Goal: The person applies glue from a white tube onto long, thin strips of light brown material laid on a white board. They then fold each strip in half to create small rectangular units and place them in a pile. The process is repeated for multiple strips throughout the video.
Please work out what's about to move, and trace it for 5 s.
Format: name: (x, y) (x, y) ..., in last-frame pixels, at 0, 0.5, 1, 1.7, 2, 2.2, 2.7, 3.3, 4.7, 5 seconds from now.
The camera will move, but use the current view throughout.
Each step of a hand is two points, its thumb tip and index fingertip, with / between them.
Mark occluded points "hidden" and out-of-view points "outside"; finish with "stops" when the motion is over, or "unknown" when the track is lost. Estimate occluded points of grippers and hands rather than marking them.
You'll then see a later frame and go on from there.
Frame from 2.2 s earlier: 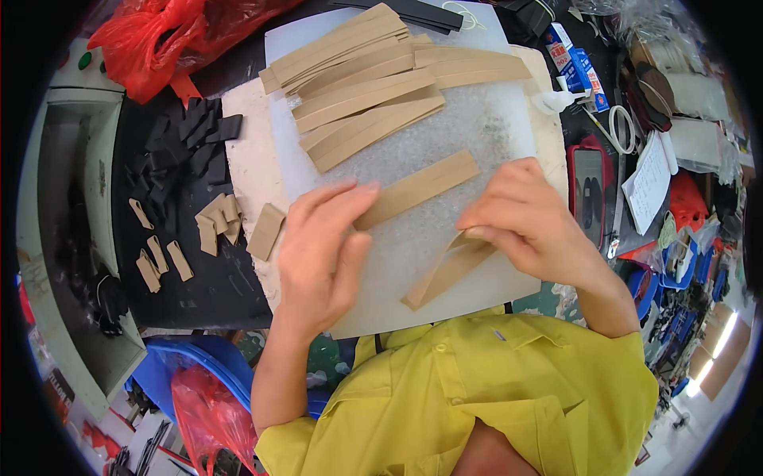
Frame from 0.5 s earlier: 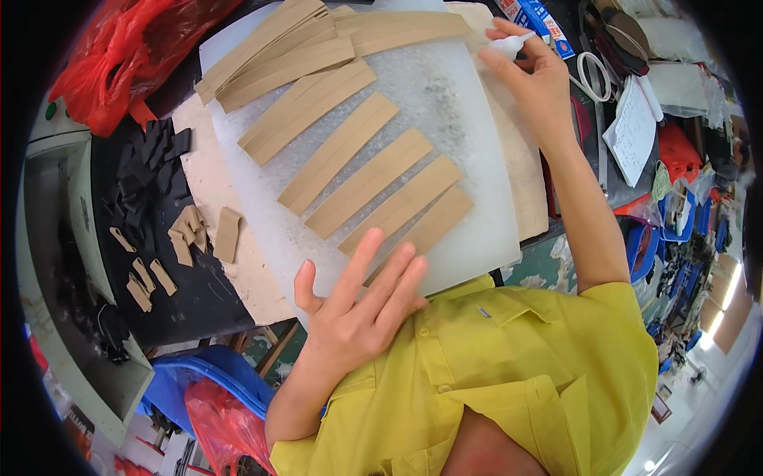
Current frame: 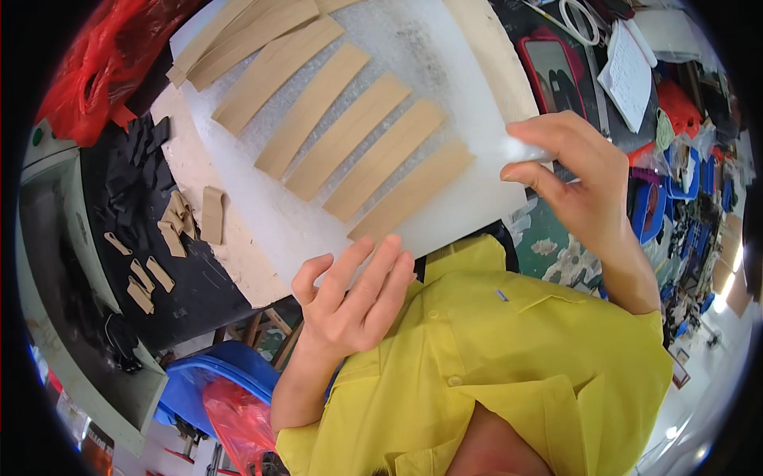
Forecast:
white glue bottle: (522, 150) (449, 191) (459, 184) (424, 134) (384, 130) (391, 111) (338, 99) outside (474, 7) (474, 7)
left hand: (391, 265)/(398, 256) (405, 253)/(394, 242) (405, 251)/(393, 238) (399, 242)/(365, 209) (383, 228)/(337, 188) (380, 225)/(333, 184) (359, 205)/(303, 165) (326, 208)/(296, 181) (393, 235)/(398, 210) (395, 232)/(402, 208)
right hand: (510, 167)/(514, 129) (484, 214)/(452, 184) (493, 213)/(465, 172) (469, 169)/(431, 121) (438, 166)/(392, 119) (438, 152)/(394, 106) (396, 124)/(350, 83) (476, 15)/outside (464, 206)/(434, 187) (464, 205)/(424, 187)

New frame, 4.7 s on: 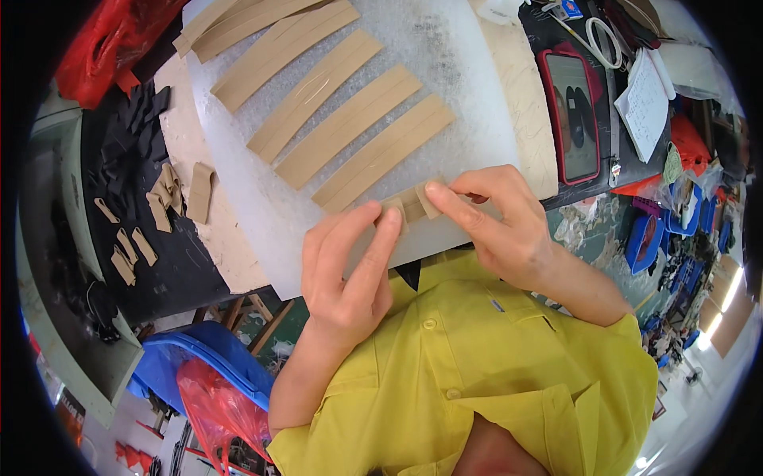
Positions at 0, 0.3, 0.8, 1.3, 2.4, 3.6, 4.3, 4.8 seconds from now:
light brown strip: (383, 151) (383, 151) (383, 151) (381, 155) (383, 165) (376, 170) stops
left hand: (385, 234)/(393, 209) (386, 232)/(397, 207) (405, 240)/(396, 212) (340, 208)/(326, 190) (354, 213)/(366, 169) (319, 181)/(300, 160) (337, 181)/(343, 138) (341, 177)/(343, 137)
right hand: (462, 214)/(434, 189) (463, 212)/(423, 188) (452, 225)/(424, 190) (447, 130)/(429, 106) (441, 183)/(396, 152) (425, 110)/(405, 87) (421, 150)/(379, 116) (421, 158)/(379, 113)

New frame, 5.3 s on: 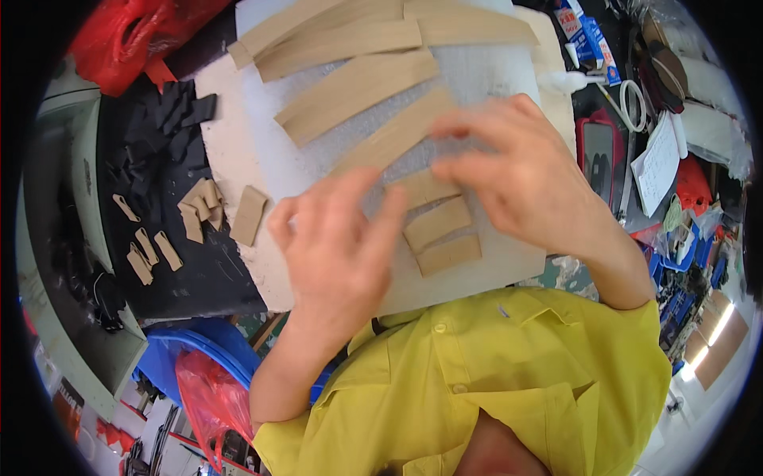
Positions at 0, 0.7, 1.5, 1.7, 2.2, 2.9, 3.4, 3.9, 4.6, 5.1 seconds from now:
light brown strip: (423, 188) (423, 188) (423, 188) (423, 188) (423, 188) (439, 207) hidden hidden hidden hidden
light brown strip: (391, 137) (389, 144) (388, 145) (388, 145) (386, 153) (444, 179) hidden hidden hidden hidden
light brown strip: (361, 100) (361, 100) (361, 100) (361, 100) (361, 100) (361, 100) (361, 100) (361, 100) (389, 180) (439, 267)
light brown strip: hidden (339, 91) (339, 91) (339, 91) (339, 91) (339, 91) (339, 91) (339, 91) (339, 91) (372, 83)
left hand: (368, 212)/(372, 188) (366, 167)/(359, 151) (364, 179)/(374, 148) (359, 186)/(369, 148) (352, 183)/(364, 148) (411, 216)/(424, 178) (193, 286)/(175, 270) (169, 276)/(157, 268) (302, 73)/(303, 57) (359, 159)/(354, 115)
right hand: (467, 175)/(440, 152) (434, 150)/(410, 119) (439, 168)/(403, 132) (434, 172)/(402, 134) (429, 169)/(397, 139) (470, 247)/(465, 214) (297, 261)/(257, 270) (240, 207)/(220, 196) (420, 194)/(388, 173) (459, 28)/(446, 5)

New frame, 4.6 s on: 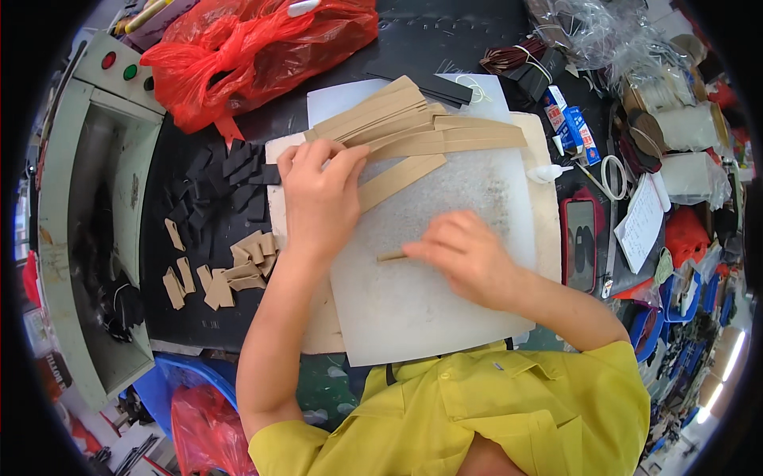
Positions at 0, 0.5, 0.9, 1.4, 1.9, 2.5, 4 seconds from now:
white glue bottle: (545, 174) (545, 174) (545, 174) (545, 174) (545, 174) (545, 174) (528, 297)
light brown strip: (415, 252) (444, 318) stops
light brown strip: (397, 180) (407, 178) (423, 238) (439, 274) (427, 287) stops
light brown strip: hidden hidden (385, 124) (395, 188) hidden hidden (414, 260)
light brown strip: hidden hidden (389, 140) (405, 213) (418, 219) (420, 218) (399, 220)
left hand: (358, 164)/(361, 152) (393, 235)/(394, 201) (411, 294)/(415, 255) (424, 344)/(442, 311) (402, 273)/(397, 231) (426, 258)/(406, 194) (428, 400)/(418, 337)
right hand: (436, 265)/(414, 247) (470, 139)/(462, 122) (384, 114)/(377, 105) (428, 188)/(407, 178) (459, 270)/(436, 252) (441, 280)/(438, 239) (511, 306)/(523, 279)

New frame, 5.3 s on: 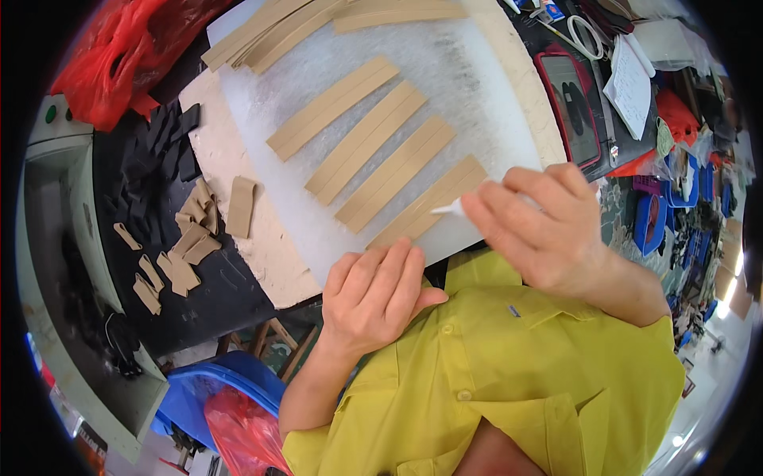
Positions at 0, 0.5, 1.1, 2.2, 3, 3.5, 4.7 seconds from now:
white glue bottle: (472, 207) (429, 174) (406, 128) (349, 79) (509, 41) stops
left hand: (446, 290)/(412, 250) (433, 281)/(383, 226) (417, 263)/(365, 208) (374, 200)/(323, 154) (381, 255)/(378, 241) (383, 255)/(378, 240) (412, 247)/(419, 221)
right hand: (497, 231)/(485, 201) (469, 203)/(453, 171) (451, 164)/(438, 135) (394, 111)/(385, 97) (493, 58)/(504, 34) (476, 181)/(469, 163) (474, 221)/(441, 200)

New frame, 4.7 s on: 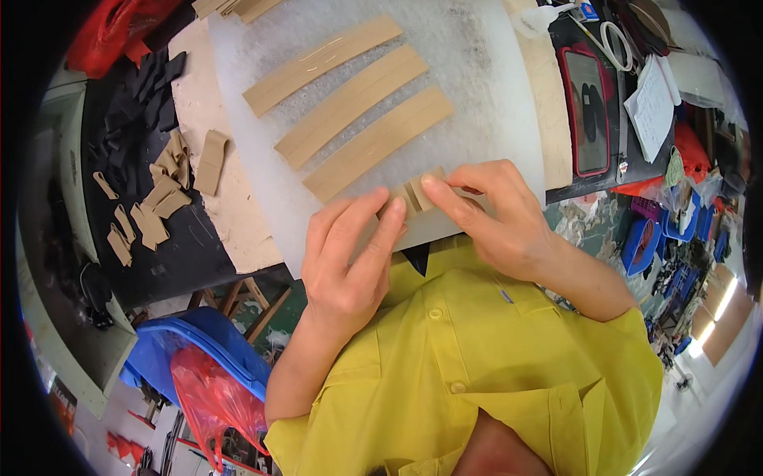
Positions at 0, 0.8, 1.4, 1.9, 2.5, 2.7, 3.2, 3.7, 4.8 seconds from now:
light brown strip: (378, 143) (378, 143) (387, 147) (393, 151) stops
left hand: (387, 227)/(398, 199) (403, 235)/(376, 198) (363, 180)/(347, 171) (372, 189)/(372, 152) (369, 188)/(373, 155) (355, 198)/(372, 161) (312, 164)/(303, 148) (342, 152)/(341, 118) (317, 146)/(329, 105)
right hand: (460, 209)/(426, 180) (462, 185)/(423, 159) (452, 135)/(423, 118) (445, 176)/(403, 137) (441, 181)/(403, 139) (439, 185)/(407, 151) (421, 87)/(410, 64) (429, 130)/(385, 89) (417, 114)/(376, 80)

